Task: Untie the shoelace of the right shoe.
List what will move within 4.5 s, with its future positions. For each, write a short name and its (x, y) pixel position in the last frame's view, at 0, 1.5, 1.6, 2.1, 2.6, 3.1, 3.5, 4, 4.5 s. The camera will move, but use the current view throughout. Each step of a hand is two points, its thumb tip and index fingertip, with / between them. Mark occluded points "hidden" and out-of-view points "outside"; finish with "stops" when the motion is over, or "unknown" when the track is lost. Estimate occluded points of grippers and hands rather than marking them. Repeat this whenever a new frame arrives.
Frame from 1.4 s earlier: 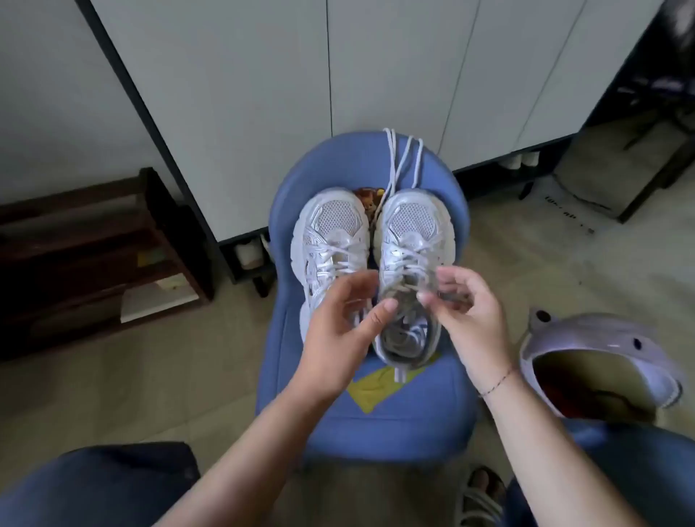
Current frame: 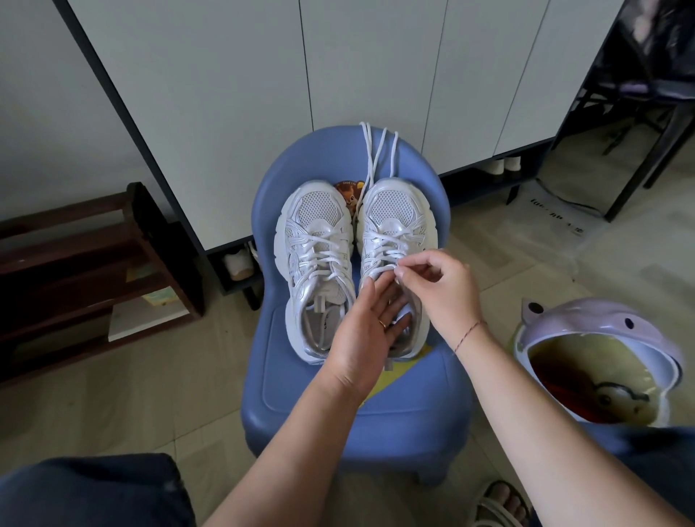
white shoelace: (388, 256) (394, 259) (394, 260) (398, 260) (405, 254) (412, 246) (421, 241) (425, 252) (434, 260)
left hand: (375, 280)/(401, 272) (407, 289)/(412, 277) (407, 289)/(412, 277) (408, 287)/(412, 276) (408, 287)/(414, 279) (409, 288)/(416, 282) stops
right hand: (398, 267)/(399, 264) (404, 277)/(406, 270) (406, 274)/(406, 272) (405, 276)/(408, 271) (405, 266)/(405, 267) (410, 257)/(412, 257) (433, 227)/(432, 233) (448, 242)/(449, 243) (456, 244)/(458, 250)

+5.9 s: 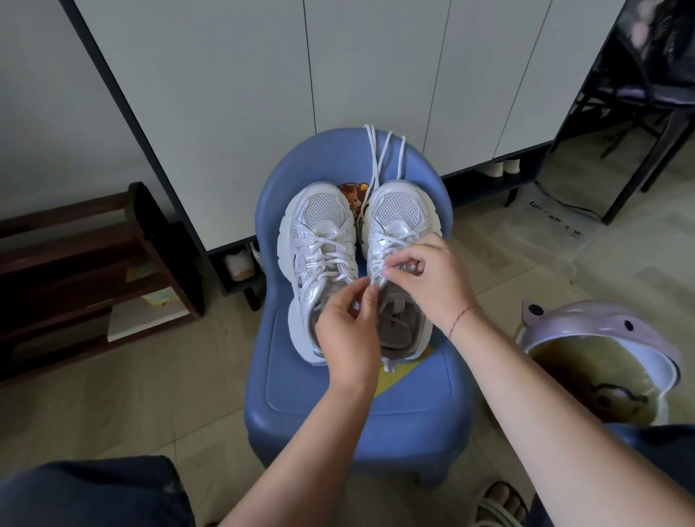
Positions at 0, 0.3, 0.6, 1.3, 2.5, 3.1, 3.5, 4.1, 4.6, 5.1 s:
white shoelace: (389, 261) (387, 262) (392, 260) (398, 265) (406, 277) (427, 271) (412, 279) (423, 274) (417, 273) (426, 288)
left hand: (370, 281)/(368, 274) (373, 285)/(367, 275) (384, 279)/(375, 272) (398, 297)/(388, 280) (401, 298)/(389, 279) (402, 298)/(388, 278) (401, 297)/(389, 278) (400, 297)/(388, 279) (400, 299)/(388, 280) (394, 296)/(383, 277)
right hand: (381, 269)/(385, 261) (384, 273)/(387, 271) (395, 263)/(393, 268) (392, 277)/(403, 277) (390, 284)/(398, 270) (444, 235)/(442, 242) (393, 285)/(404, 276) (429, 253)/(429, 254) (418, 252)/(419, 259) (436, 257)/(430, 270)

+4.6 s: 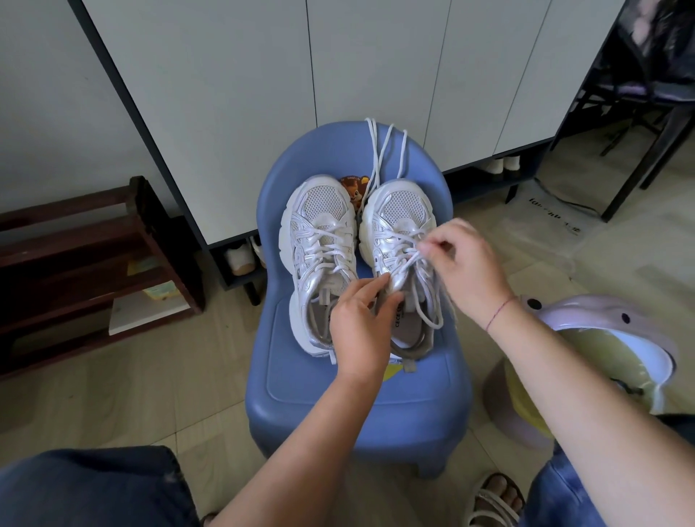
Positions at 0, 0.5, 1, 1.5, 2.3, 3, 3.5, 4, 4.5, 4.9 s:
white shoelace: (417, 264) (426, 279) (414, 270) (418, 269) (418, 267) (415, 267) (420, 261) (428, 256) stops
left hand: (400, 290)/(388, 272) (394, 287)/(384, 269) (391, 272)/(385, 262) stops
right hand: (418, 244)/(419, 251) (436, 248)/(430, 261) (417, 263)/(419, 269) (421, 257)/(421, 277) (415, 267)/(416, 264) (414, 258)/(416, 262) (417, 264)/(422, 266) (430, 253)/(434, 254) (435, 247)/(430, 245) (422, 259)/(421, 264)

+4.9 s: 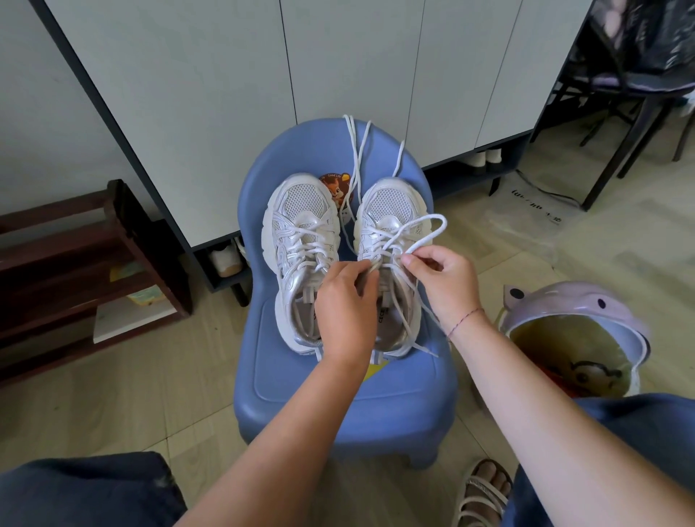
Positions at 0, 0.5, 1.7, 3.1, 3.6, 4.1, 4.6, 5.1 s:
white shoelace: (405, 251) (404, 257) (407, 254) (384, 254) (384, 255) (379, 254) (391, 243) (374, 255)
right hand: (403, 254)/(402, 259) (400, 256)/(400, 259) (414, 240)/(415, 258) (380, 234)/(380, 243) (368, 252)/(373, 249) (358, 253)/(364, 246) (389, 206)/(389, 203) (363, 256)/(370, 252)

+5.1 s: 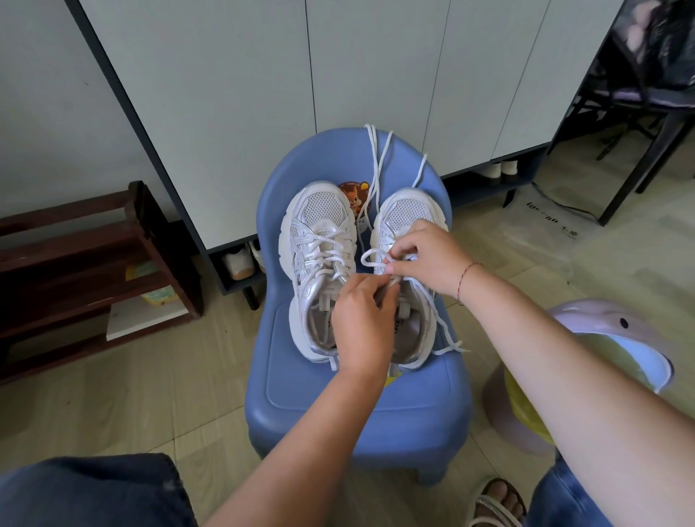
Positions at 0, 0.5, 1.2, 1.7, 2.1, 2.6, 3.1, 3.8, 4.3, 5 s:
white shoelace: (392, 265) (414, 247) (389, 253) (415, 227) (400, 258) (396, 253) (415, 231) (398, 245) (410, 227) (413, 249)
right hand: (380, 265)/(388, 262) (409, 218)/(417, 202) (379, 265)/(382, 261) (439, 174)/(432, 180) (384, 259)/(386, 255) (394, 234)/(397, 246) (435, 177)/(425, 181) (381, 262)/(393, 269) (432, 168)/(424, 175) (429, 241)/(442, 236)

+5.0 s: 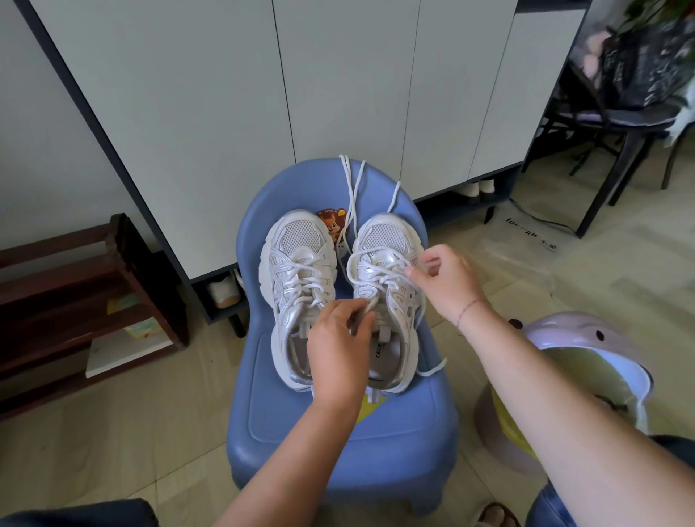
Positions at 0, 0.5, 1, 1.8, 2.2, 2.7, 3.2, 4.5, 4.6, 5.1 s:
white shoelace: (390, 273) (396, 305) (398, 301) (392, 290) (391, 291) (391, 288) (394, 281) (395, 281) (396, 287) (403, 269)
left hand: (370, 310)/(367, 298) (353, 296)/(356, 289) (379, 290)/(374, 282) (396, 299)/(380, 286) (398, 298)/(387, 299) (404, 300)/(391, 304) (399, 305)/(394, 314) stops
right hand: (405, 264)/(417, 259) (405, 343)/(408, 343) (404, 285)/(405, 289) (392, 271)/(390, 278) (393, 288)/(394, 282) (393, 279)/(392, 278) (400, 256)/(399, 256) (397, 280)/(401, 283) (398, 291)/(402, 285) (420, 227)/(418, 231)

